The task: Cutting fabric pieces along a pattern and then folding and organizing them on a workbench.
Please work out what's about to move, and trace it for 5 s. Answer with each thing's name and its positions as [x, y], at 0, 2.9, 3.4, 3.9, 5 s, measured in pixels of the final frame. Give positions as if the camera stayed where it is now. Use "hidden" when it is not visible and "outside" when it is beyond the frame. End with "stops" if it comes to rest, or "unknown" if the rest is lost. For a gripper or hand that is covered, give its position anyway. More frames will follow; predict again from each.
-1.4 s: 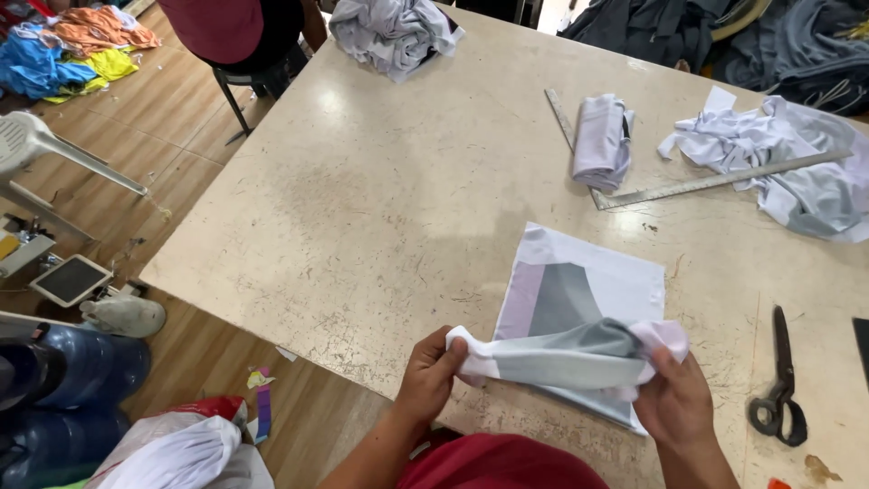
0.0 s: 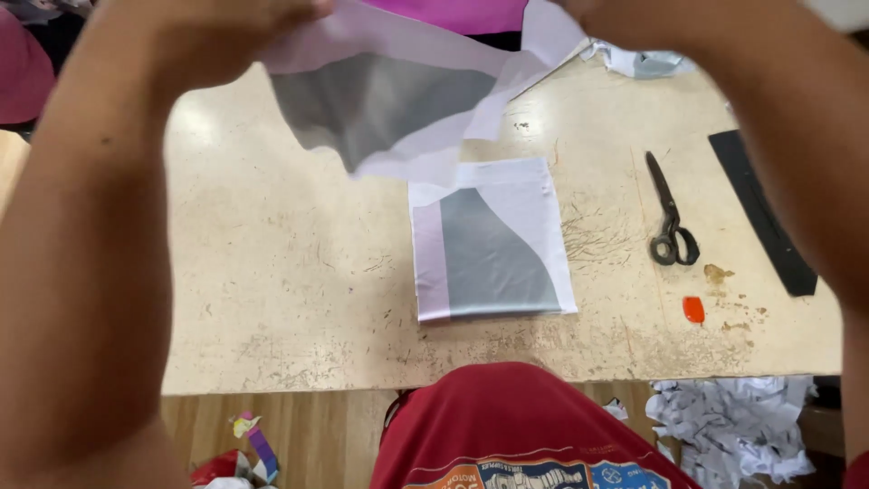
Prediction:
white, grey and lilac fabric piece: [394, 98] hidden hidden [492, 100] [490, 233]

